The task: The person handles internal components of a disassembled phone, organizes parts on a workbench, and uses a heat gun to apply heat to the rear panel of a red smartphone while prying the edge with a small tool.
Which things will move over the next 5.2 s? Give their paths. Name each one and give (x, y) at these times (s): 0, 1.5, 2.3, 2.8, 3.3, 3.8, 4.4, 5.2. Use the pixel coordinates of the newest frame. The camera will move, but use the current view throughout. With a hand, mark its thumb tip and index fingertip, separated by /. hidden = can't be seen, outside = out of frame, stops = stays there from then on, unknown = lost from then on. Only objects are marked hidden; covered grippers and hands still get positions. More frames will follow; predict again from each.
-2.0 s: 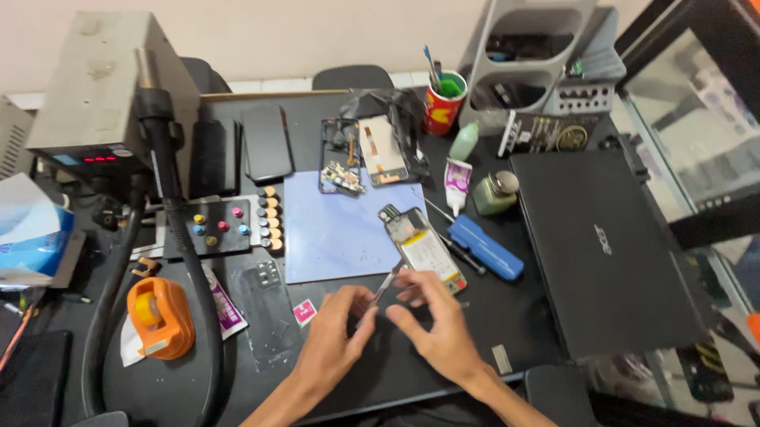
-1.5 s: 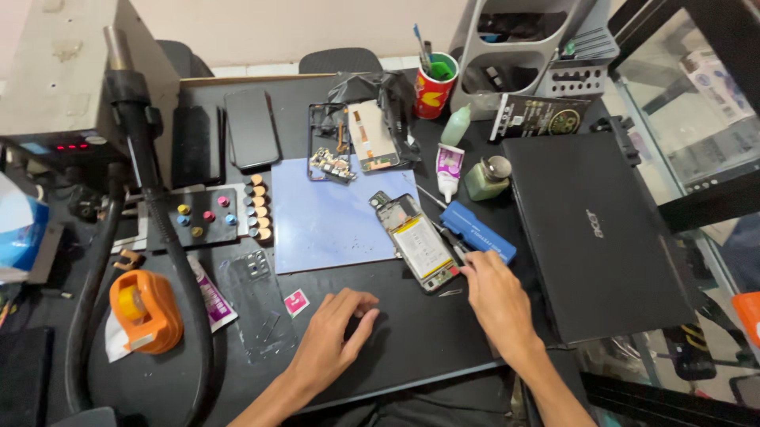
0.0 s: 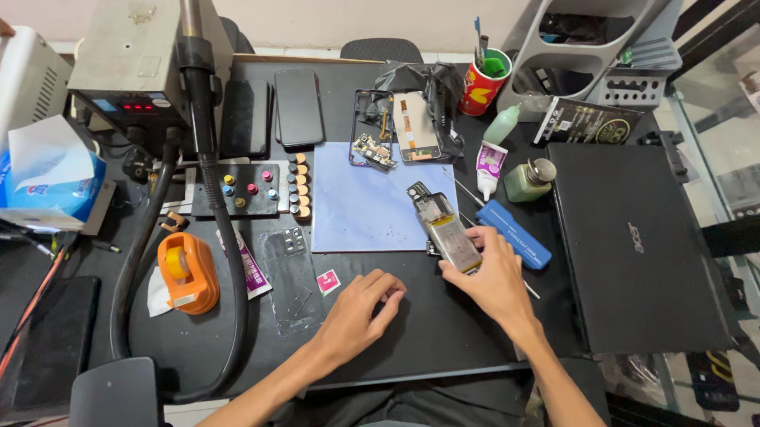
phone chassis with battery: (450, 236) (285, 228) (323, 255) (366, 278) (422, 267) (450, 254) (449, 249) (444, 249)
small black motherboard cover: (432, 248) (449, 254) stops
left hand: (397, 299)/(399, 293) (278, 217)/(302, 202) (321, 246)/(330, 227) (361, 280)/(355, 245) (364, 238)/(383, 245) (397, 169)/(369, 134) (391, 162)/(370, 133) (393, 161)/(367, 144)
right hand: (443, 268)/(470, 234) (438, 265)/(452, 243) (450, 252)/(447, 240) (427, 268)/(431, 243) (399, 305)/(436, 232) (424, 288)/(463, 221) (424, 283)/(461, 218) (422, 283)/(456, 215)

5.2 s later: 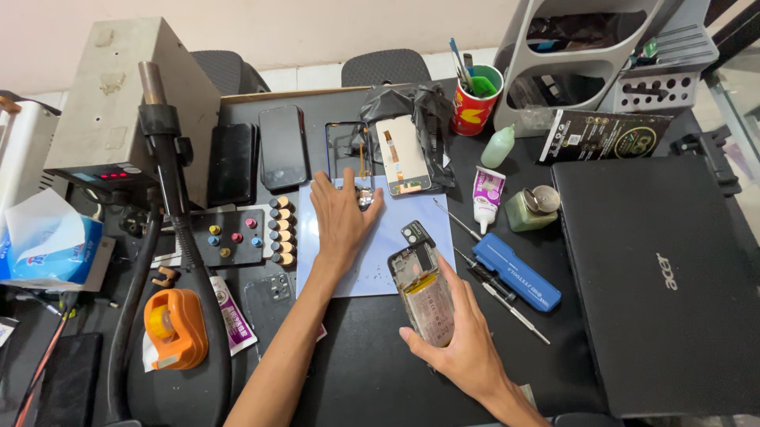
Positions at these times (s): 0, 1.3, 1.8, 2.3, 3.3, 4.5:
phone chassis with battery: (424, 297) (697, 246) (690, 237) stops
blue phone frame with circuit boards: (349, 163) (645, 207) (622, 197) (611, 200) stops
small black motherboard cover: (442, 294) (442, 294) (442, 294) (442, 294) (604, 286) (603, 298)
left hand: (379, 192)/(350, 177) (676, 264)/(645, 232) (663, 250)/(631, 203) (505, 368)/(512, 342) (493, 313)/(485, 307) (379, 396)/(375, 380)
right hand: (403, 334)/(440, 254) (668, 266)/(752, 236) (681, 251)/(724, 233) (509, 289)/(506, 274) (628, 271)/(618, 268) (301, 296)/(295, 274)

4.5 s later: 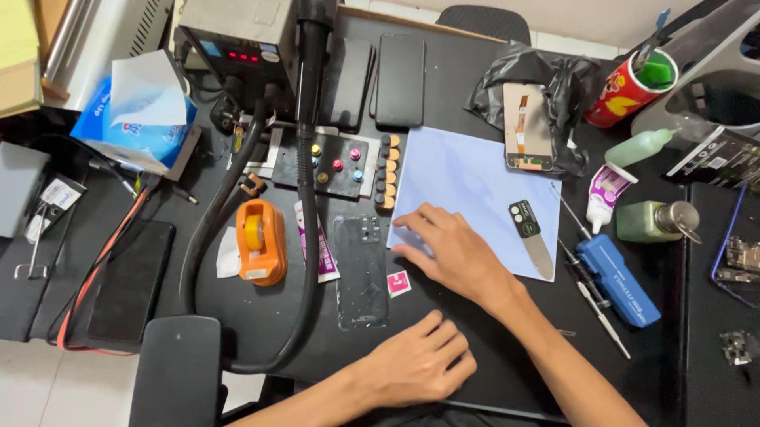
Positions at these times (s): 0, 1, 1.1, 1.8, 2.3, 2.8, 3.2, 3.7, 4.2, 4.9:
left hand: (454, 375)/(456, 358) (369, 243)/(363, 238) (368, 243)/(362, 238) (366, 244)/(359, 236) (427, 307)/(424, 289) (426, 305)/(412, 294) (344, 232)/(359, 217) (344, 240)/(364, 224) (338, 217)/(341, 187) (325, 147)/(304, 85)
right hand: (399, 251)/(397, 226) (491, 260)/(493, 246) (494, 258)/(497, 248) (489, 257)/(495, 252) (440, 291)/(454, 281) (463, 267)/(475, 254) (397, 272)/(404, 261) (412, 261)/(411, 247) (507, 228)/(509, 218) (510, 227)/(508, 218)

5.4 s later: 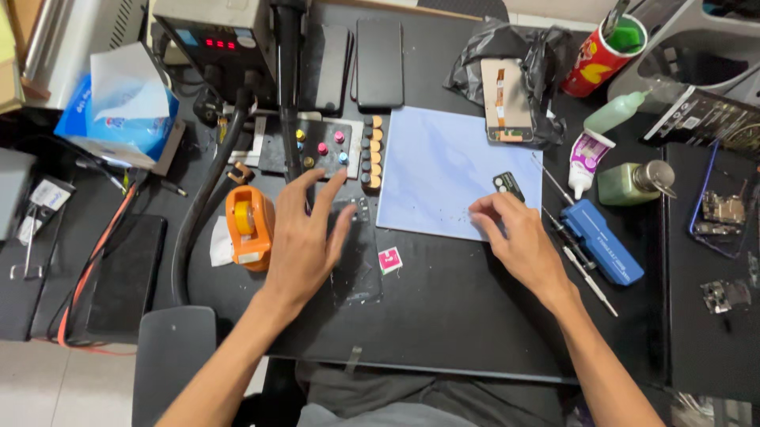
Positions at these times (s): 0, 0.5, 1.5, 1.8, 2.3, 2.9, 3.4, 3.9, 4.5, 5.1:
left hand: (349, 213)/(341, 176) (342, 208)/(346, 186) (355, 231)/(360, 208) (359, 233)/(364, 212) (360, 240)/(367, 218) (356, 239)/(361, 218) (341, 222)/(344, 201) (350, 225)/(348, 213) stops
right hand: (475, 220)/(478, 211) (420, 240)/(427, 234) (471, 225)/(477, 212) (465, 229)/(472, 211) (466, 227)/(472, 220) (481, 211)/(487, 210) (367, 242)/(373, 233) (384, 216)/(383, 212) (458, 218)/(465, 210) (396, 252)/(403, 243)

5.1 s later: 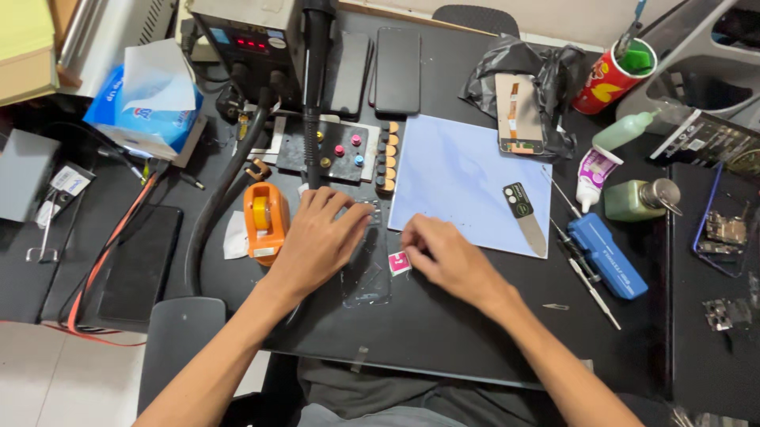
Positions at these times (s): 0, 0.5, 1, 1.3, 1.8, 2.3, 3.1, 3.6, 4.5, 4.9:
dark phone back cover: (367, 257) (367, 257) (367, 257) (367, 257) (367, 257) (387, 283) (388, 285) (397, 292) (723, 347) (715, 330)
left hand: (364, 224)/(366, 208) (342, 233)/(357, 203) (340, 234)/(353, 208) (340, 235)/(353, 210) (339, 239)/(352, 223) (351, 249)/(355, 239) (356, 241)/(369, 228) (353, 240)/(370, 220) (439, 280)/(461, 267) (446, 287)/(469, 271)
right hand: (406, 252)/(413, 243) (399, 211)/(400, 203) (382, 206)/(390, 202) (378, 230)/(388, 224) (395, 280)/(412, 260) (387, 330)/(422, 282) (388, 333)/(420, 275) (412, 346)/(440, 286) (685, 386)/outside (682, 373)/outside

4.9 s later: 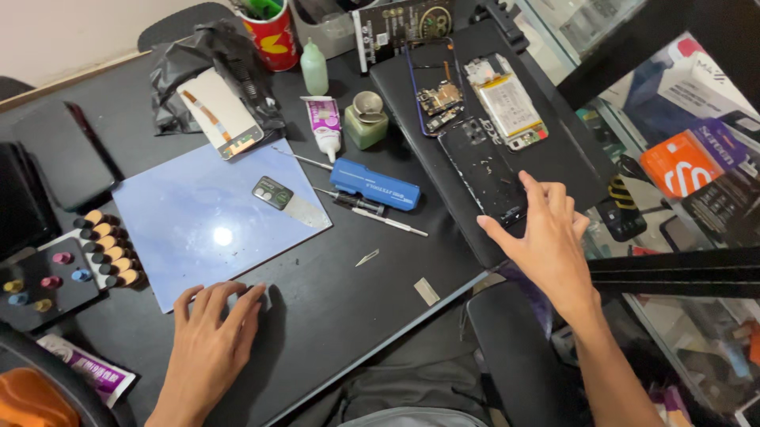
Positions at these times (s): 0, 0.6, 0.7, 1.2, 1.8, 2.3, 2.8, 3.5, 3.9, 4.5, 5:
left hand: (254, 312)/(259, 285) (252, 327)/(246, 295) (248, 328)/(248, 297) (213, 323)/(213, 296) (203, 318)/(199, 303) (164, 309)/(149, 305) (131, 313)/(124, 300) (116, 306)/(105, 303) (122, 309)/(113, 306) (158, 308)/(147, 305) (167, 308)/(155, 305)
right hand: (483, 225)/(527, 174) (345, 263)/(338, 246) (316, 266)/(313, 252) (303, 253)/(310, 247) (295, 265)/(305, 257) (290, 271)/(295, 259) (217, 324)/(218, 313) (222, 319)/(230, 309) (243, 306)/(248, 299) (238, 306)/(237, 293) (232, 313)/(234, 302)

